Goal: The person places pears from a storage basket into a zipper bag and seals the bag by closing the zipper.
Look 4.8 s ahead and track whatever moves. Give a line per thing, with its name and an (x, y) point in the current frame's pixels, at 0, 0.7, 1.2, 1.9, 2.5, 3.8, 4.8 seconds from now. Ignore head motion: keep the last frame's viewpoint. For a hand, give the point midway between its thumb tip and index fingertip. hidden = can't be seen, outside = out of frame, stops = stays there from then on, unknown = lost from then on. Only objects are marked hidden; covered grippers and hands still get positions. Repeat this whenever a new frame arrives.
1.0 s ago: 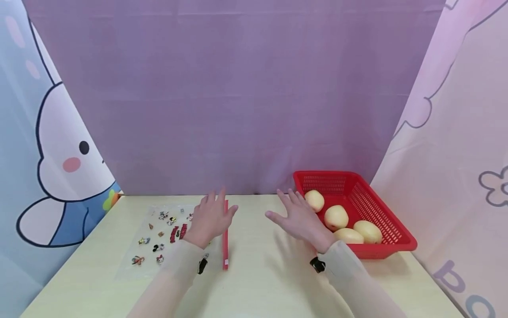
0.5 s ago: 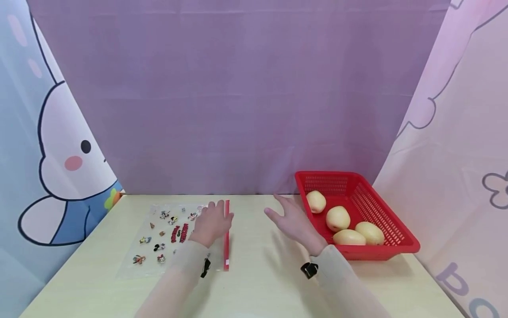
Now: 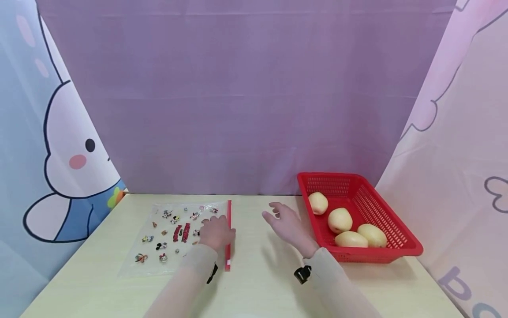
clear cartoon-print bag with red zipper: (179, 236) (178, 235) (187, 234) (196, 233) (208, 229) (230, 212) (229, 222)
left hand: (227, 231) (224, 231) (222, 228) (230, 221) (239, 214) (214, 191) (224, 196)
right hand: (264, 210) (260, 216) (257, 220) (249, 223) (248, 225) (267, 213) (264, 214)

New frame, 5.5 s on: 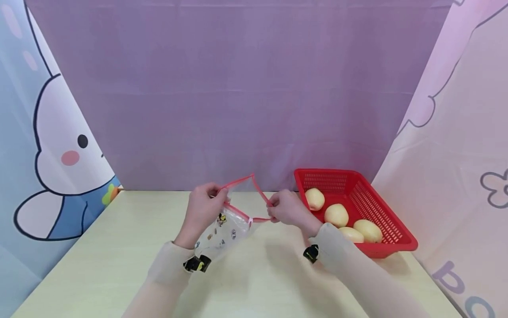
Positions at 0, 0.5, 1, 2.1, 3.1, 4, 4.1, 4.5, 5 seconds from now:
pale yellow pear: (336, 216) (336, 216) (336, 216) (336, 216) (336, 216) (334, 219) (334, 219) (333, 215) (330, 207)
right hand: (264, 212) (269, 214) (277, 217) (307, 190) (319, 206) (325, 221) (325, 222) (320, 215) (318, 205)

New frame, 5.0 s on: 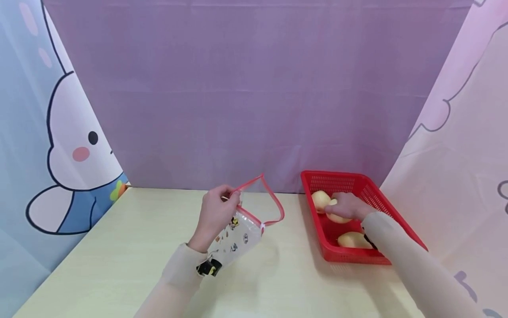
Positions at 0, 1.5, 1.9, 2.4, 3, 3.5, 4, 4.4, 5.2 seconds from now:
pale yellow pear: (338, 211) (335, 187) (329, 187) (319, 187) (307, 187) (298, 190) (288, 194) (279, 199) (272, 207)
right hand: (325, 208) (325, 183) (320, 182) (310, 183) (298, 182) (289, 186) (277, 190) (268, 194) (259, 204)

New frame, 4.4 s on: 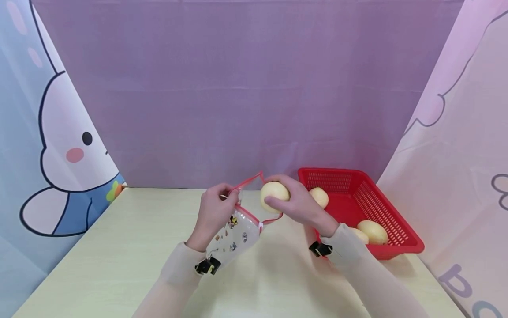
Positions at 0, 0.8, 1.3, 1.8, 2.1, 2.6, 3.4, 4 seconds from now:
pale yellow pear: (275, 197) (267, 205) (264, 209) (215, 245) (215, 244) (216, 246) (218, 247) hidden
right hand: (264, 192) (255, 202) (254, 202) (261, 198) (262, 196) (272, 188) (288, 169) unknown

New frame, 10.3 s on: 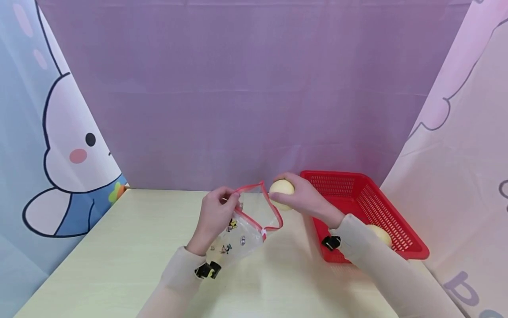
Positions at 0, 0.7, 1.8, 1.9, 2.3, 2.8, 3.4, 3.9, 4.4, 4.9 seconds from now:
pale yellow pear: (282, 194) (267, 207) (227, 238) stops
right hand: (271, 192) (257, 204) (275, 196) (279, 196) (297, 195) (317, 196) (333, 210) (335, 222) (337, 234) (335, 243)

